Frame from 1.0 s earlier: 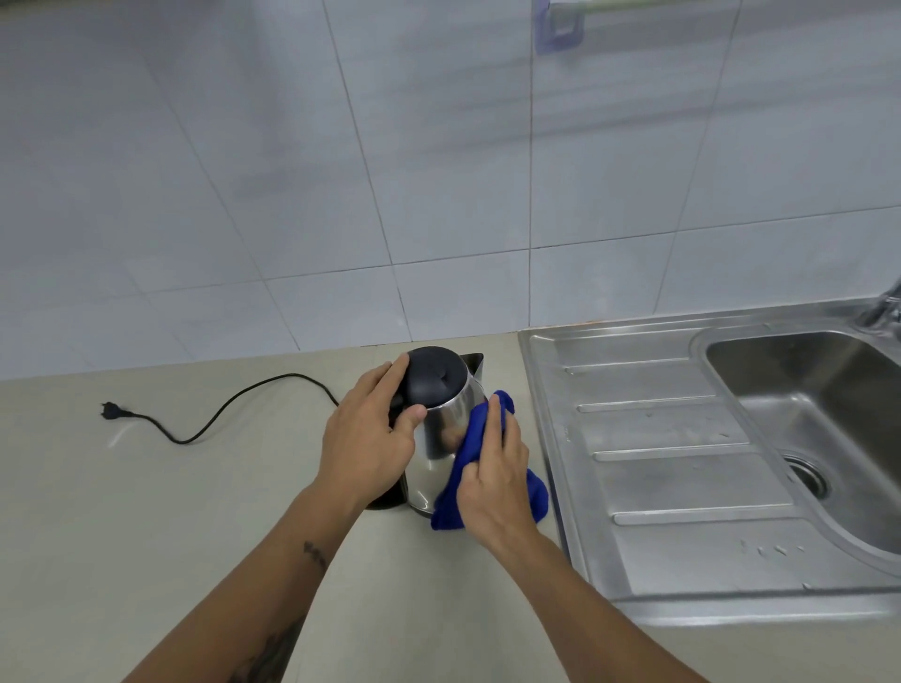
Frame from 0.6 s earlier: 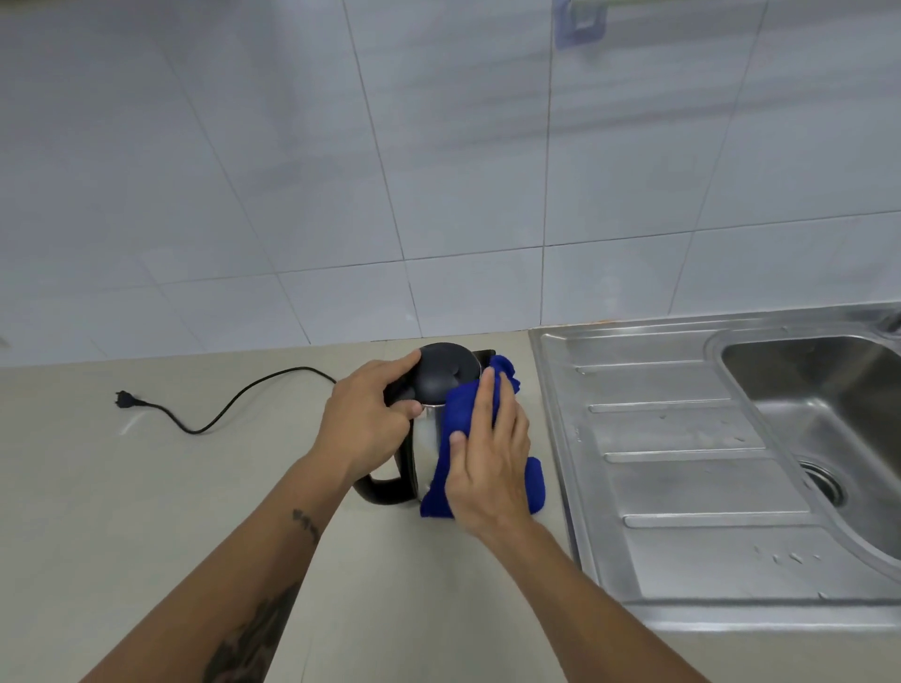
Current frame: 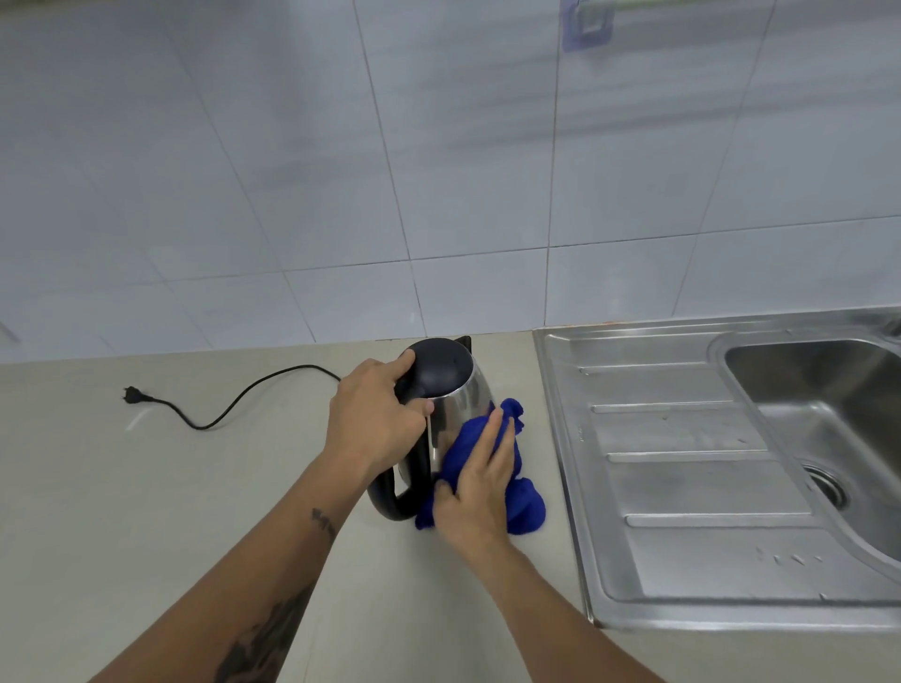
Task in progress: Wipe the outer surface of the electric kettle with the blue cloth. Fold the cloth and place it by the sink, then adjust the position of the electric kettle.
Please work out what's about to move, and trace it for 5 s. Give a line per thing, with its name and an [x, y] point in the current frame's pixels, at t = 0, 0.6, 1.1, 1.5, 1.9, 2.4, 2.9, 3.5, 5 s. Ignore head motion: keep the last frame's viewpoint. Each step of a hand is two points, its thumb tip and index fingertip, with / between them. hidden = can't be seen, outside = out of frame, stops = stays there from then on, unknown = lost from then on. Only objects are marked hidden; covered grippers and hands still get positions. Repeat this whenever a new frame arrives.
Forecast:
stainless steel electric kettle: [442, 423] [458, 420] [457, 415] [458, 414] [458, 414] [458, 414] [458, 414] [468, 412] [418, 345]
blue cloth: [486, 468] [500, 440] [545, 479] [640, 537] [641, 524] [665, 513] [653, 496] stops
left hand: [427, 395]/[409, 342] [412, 389]/[434, 337] [445, 405]/[470, 375] [536, 461]/[569, 435] [638, 532]/[622, 490] [644, 540]/[625, 484] [511, 494]/[512, 474] [435, 427]/[374, 392] [355, 338]/[343, 304]
right hand: [445, 485]/[496, 412] [498, 462]/[517, 378] [576, 486]/[589, 403] [656, 508]/[650, 463] [662, 529]/[647, 492] [681, 519]/[668, 456] [579, 466]/[572, 414] [480, 434]/[487, 381] [405, 341]/[430, 322]

